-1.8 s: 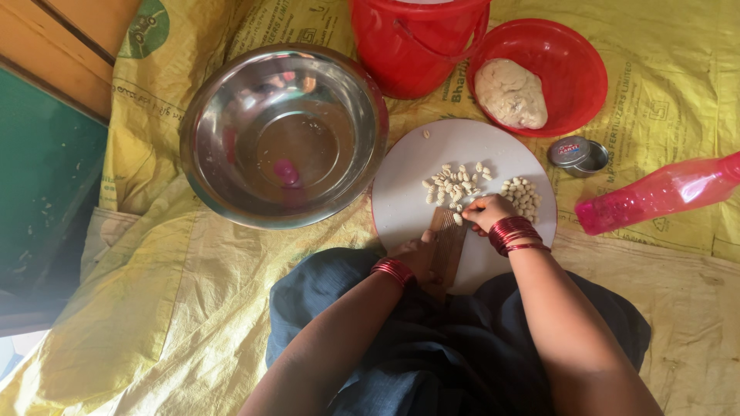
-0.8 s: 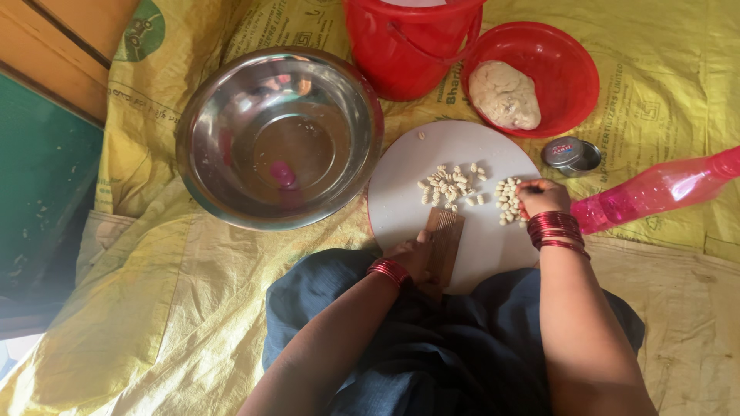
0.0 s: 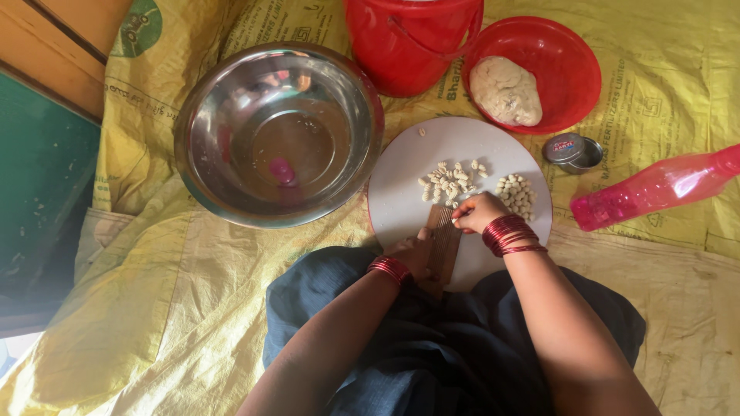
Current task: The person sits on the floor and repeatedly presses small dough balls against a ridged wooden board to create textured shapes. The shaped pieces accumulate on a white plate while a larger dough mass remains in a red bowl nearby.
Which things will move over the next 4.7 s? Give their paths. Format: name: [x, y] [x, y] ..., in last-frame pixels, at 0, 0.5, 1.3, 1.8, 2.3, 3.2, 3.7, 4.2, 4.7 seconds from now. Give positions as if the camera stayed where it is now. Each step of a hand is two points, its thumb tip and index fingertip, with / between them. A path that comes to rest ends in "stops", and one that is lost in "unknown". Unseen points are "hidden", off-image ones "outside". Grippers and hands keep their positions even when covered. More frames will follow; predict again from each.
small dough piece: [454, 221] [449, 225] [447, 222] [449, 215] [453, 157] stops
small dough piece: hidden hidden hidden hidden hidden hidden [473, 214] [450, 225] [449, 222]
right hand: [456, 224]/[454, 217] [448, 232]/[465, 215] [452, 219]/[460, 215] [451, 222]/[457, 215] [515, 190]/[519, 189] [501, 214]/[500, 209] [474, 221]/[472, 212] [449, 235]/[465, 215] [452, 220]/[463, 215]

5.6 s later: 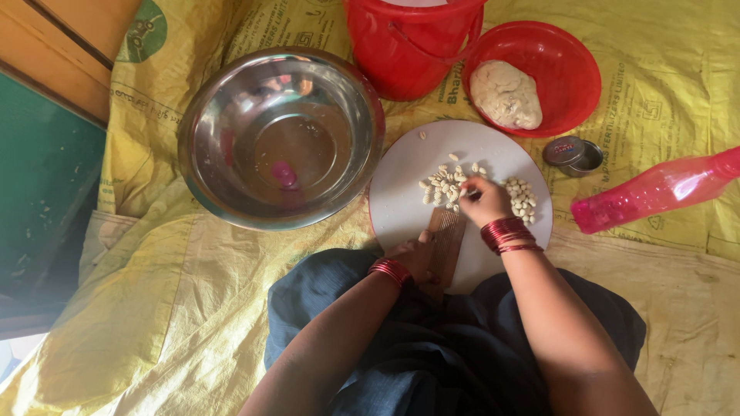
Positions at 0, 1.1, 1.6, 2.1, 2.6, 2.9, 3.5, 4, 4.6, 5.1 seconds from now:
right hand: [462, 198]/[463, 188] [450, 233]/[453, 225] [451, 228]/[465, 217] [462, 216]/[461, 215] [489, 183]/[483, 182] [494, 220]/[499, 215] [449, 242]/[458, 226] [455, 228]/[463, 220] [450, 228]/[454, 219] [513, 193]/[514, 191]

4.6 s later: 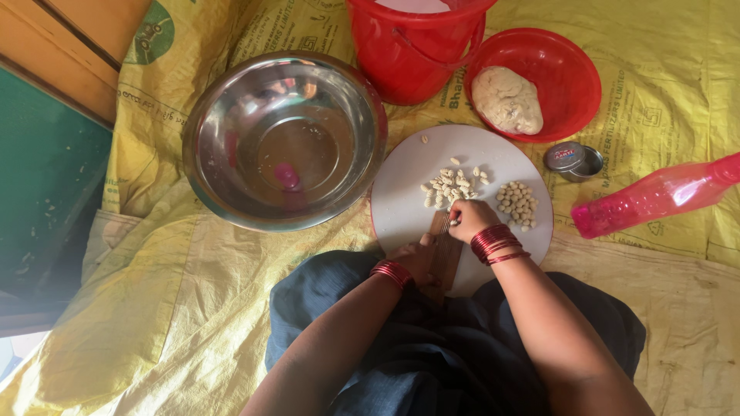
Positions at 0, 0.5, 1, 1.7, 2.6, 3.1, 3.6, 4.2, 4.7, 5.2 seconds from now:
right hand: [451, 229]/[455, 219] [514, 193]/[515, 192] [487, 214]/[486, 208] [452, 239]/[468, 219] [454, 228]/[459, 220] [516, 196]/[518, 195] [506, 215]/[502, 210] [451, 234]/[449, 228] [450, 238]/[470, 218] [464, 216]/[466, 215]

